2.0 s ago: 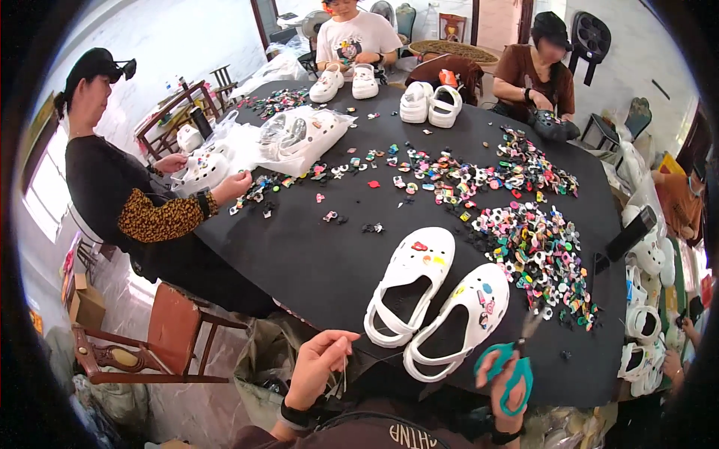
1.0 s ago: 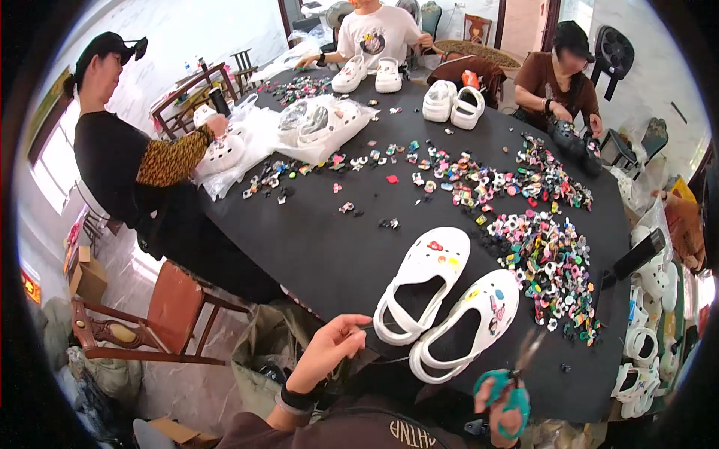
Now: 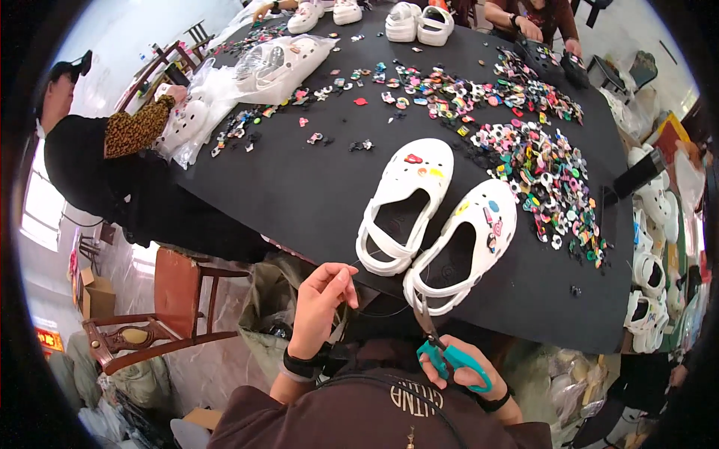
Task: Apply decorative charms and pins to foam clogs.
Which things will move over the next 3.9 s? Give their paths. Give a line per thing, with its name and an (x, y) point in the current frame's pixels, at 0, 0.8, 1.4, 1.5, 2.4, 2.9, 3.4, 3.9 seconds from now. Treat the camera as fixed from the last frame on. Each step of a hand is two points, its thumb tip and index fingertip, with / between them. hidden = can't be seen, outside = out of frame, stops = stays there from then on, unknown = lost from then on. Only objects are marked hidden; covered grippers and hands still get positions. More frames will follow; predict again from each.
teal-handled scissors: (444, 352) (582, 234) (570, 240) stops
white clog with red and yellow charms: (404, 205) (404, 205) (404, 205) (404, 205) (419, 222) (412, 213) (415, 212) (478, 224)
white clog with blue and pink charms: (463, 246) (463, 246) (463, 246) (463, 246) (479, 235) (483, 221) (473, 217) (518, 200)
left hand: (343, 271)/(353, 273) (344, 271)/(350, 272) (339, 243)/(342, 231) (334, 235)/(334, 215) (391, 276)/(382, 223) (384, 259)/(376, 216) (396, 258)/(385, 215) (271, 157)/(273, 134)
right hand: (457, 374)/(423, 354) (576, 244)/(591, 228) (533, 281)/(537, 270) (499, 291)/(509, 275) (489, 266)/(506, 239) (501, 265)/(507, 247) (429, 230)/(456, 232) (515, 243)/(509, 229)

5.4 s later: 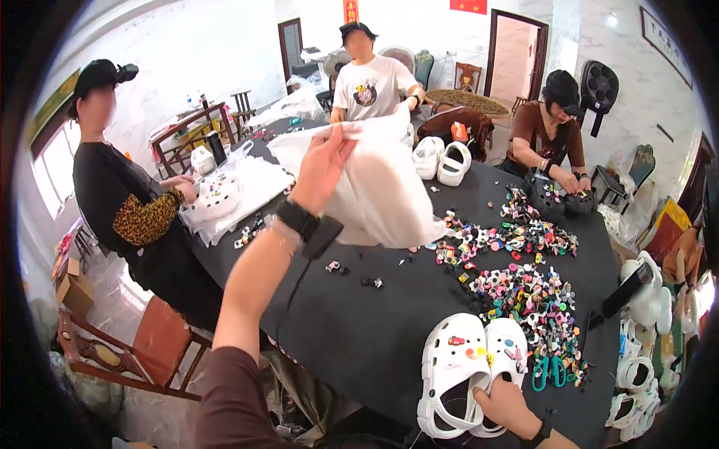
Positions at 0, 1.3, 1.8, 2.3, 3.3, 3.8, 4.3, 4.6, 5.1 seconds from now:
white clog with red and yellow charms: (454, 374) (549, 388) (528, 375) (576, 385) (566, 409) (580, 435) (622, 413) (653, 354) (634, 375)
white clog with blue and pink charms: (502, 368) (614, 378) (594, 363) (634, 387) (612, 418) (617, 442) (613, 444) (657, 385) (630, 408)
clear plastic zip bag: (365, 185) (406, 328) stops
white clog with pink and brown charms: (376, 196) (374, 309) stops
white clog with orange and yellow charms: (395, 185) (430, 315) stops
left hand: (335, 128)/(346, 127) (411, 421)/(418, 412) (364, 360)/(348, 334) (362, 360)/(347, 336) (358, 357)/(345, 337) (348, 349)/(338, 331) (348, 355)/(336, 335) (354, 357)/(342, 336) (356, 356)/(343, 334)
right hand: (475, 393)/(493, 384) (501, 404)/(501, 399) (493, 403)/(496, 396) (494, 410)/(498, 402) (501, 430)/(509, 417) outside (614, 443)/(613, 439) (665, 367)/(668, 371) (651, 366)/(662, 356)

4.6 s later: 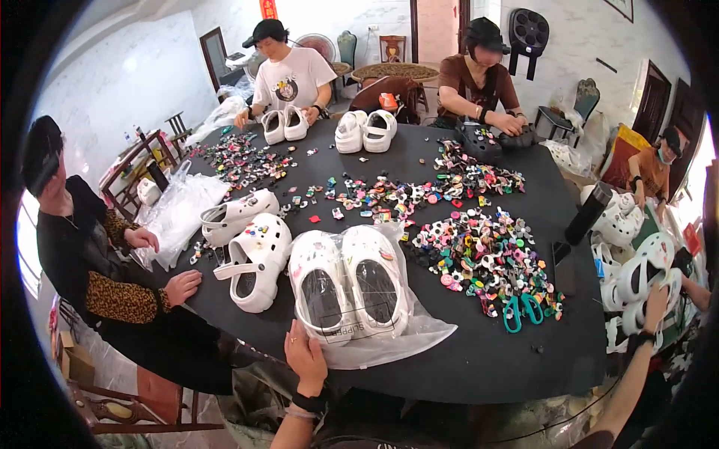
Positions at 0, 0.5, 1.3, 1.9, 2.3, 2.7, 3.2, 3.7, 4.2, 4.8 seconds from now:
white clog with red and yellow charms: (638, 273) (623, 297) (631, 302) stops
white clog with blue and pink charms: (653, 303) (631, 331) (628, 341) stops
clear plastic zip bag: (357, 296) (357, 296) (358, 299) (357, 299) (367, 302) (377, 301) stops
white clog with pink and brown charms: (320, 286) (320, 286) (320, 286) (320, 286) (330, 298) (338, 302) stops
white clog with orange and yellow charms: (374, 280) (374, 280) (374, 280) (374, 280) (382, 282) (391, 281) (391, 281) (390, 282) stops
left hand: (314, 337)/(300, 320) (317, 336)/(300, 318) (344, 370)/(344, 360) (344, 378)/(346, 366) (379, 382)/(383, 373) (398, 379)/(393, 377) (377, 378)/(369, 378) (362, 375)/(356, 372) (367, 366)/(362, 359) (381, 358)/(377, 353)
right hand: (655, 284)/(660, 287) (640, 284)/(649, 273) (385, 389)/(376, 392) (376, 369)/(373, 376) (404, 359)/(402, 365) (425, 355)/(427, 365) (483, 320)/(482, 331) (489, 318)/(486, 331) (430, 347)/(450, 327) (404, 372)/(405, 356)

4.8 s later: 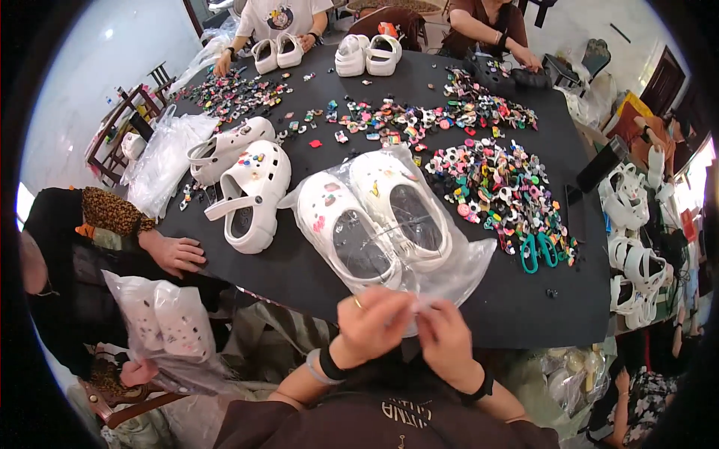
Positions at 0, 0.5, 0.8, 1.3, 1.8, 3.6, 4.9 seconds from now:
clear plastic zip bag: (390, 236) (387, 248) (381, 246) (387, 264) (238, 286) (672, 234) hidden
white clog with pink and brown charms: (347, 232) (349, 234) (341, 265) (366, 328) (439, 310) (378, 235) (366, 229)
white clog with orange and yellow charms: (403, 210) (401, 204) (398, 208) (408, 269) (491, 259) (435, 221) (435, 221)
left hand: (406, 300)/(403, 294) (395, 312)/(395, 292) (250, 246)/(246, 227) (272, 231)/(280, 238) (143, 306)/(153, 286) (404, 285)/(350, 244) (396, 260)/(390, 225)
right hand: (425, 314)/(427, 296) (381, 239)/(396, 217) (396, 273)/(400, 251) (422, 333)/(409, 304) (484, 321)/(485, 289) (665, 259)/(663, 260) (527, 259)/(544, 242)

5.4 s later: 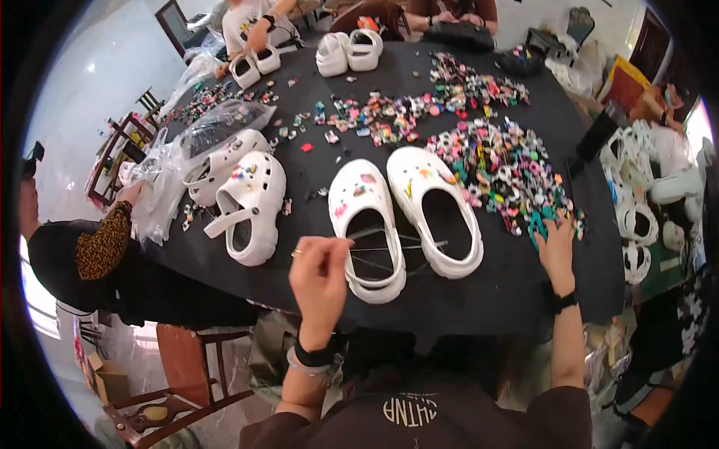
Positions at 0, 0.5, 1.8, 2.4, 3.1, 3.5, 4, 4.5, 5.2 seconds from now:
teal-handled scissors: (543, 222) (551, 250) (442, 303) (444, 297) (530, 242) stops
white clog with pink and brown charms: (366, 229) (366, 229) (366, 229) (366, 229) (366, 229) (366, 229) (366, 229) (366, 229) (346, 244)
thin clear plastic tie: (384, 246) (393, 236) (386, 238) (370, 236) hidden hidden (401, 320) (334, 321) hidden
left hand: (342, 246)/(343, 245) (363, 260)/(357, 245) (357, 254)/(352, 236) (337, 250)/(336, 246) (186, 301)/(193, 288) (244, 349)/(256, 355) (362, 329)/(365, 321) (303, 297)/(307, 287) (349, 315)/(301, 255)
right hand: (539, 235)/(548, 220) (551, 257)/(559, 230) (463, 303)/(418, 301) (449, 294)/(421, 291) (534, 253)/(534, 231) (393, 335)/(389, 308) (383, 379)/(366, 378) (503, 364)/(501, 360) (471, 241)/(481, 212)

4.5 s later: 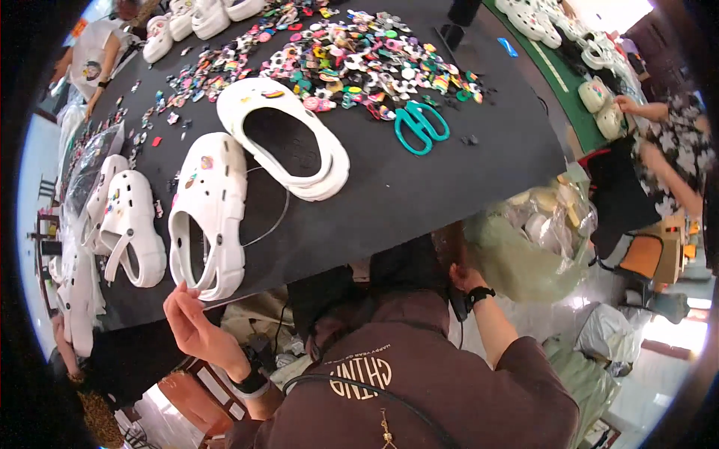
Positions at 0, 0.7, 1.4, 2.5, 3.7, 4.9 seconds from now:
white clog with pink and brown charms: (209, 216) (209, 217) (202, 216) (155, 205) (218, 183) (218, 183)
white clog with orange and yellow charms: (282, 137) (281, 135) (282, 195) (217, 196) (254, 244) (258, 247)
left hand: (187, 293)/(188, 282) (243, 288)/(181, 251) (220, 294)/(174, 274) (191, 255)/(179, 243) (221, 278)/(216, 269) (277, 240)/(274, 230)
right hand: (458, 259)/(454, 255) (327, 149)/(335, 113) (292, 212)/(312, 176) (328, 210)/(314, 199) (345, 158)/(353, 148) (444, 245)/(441, 242)

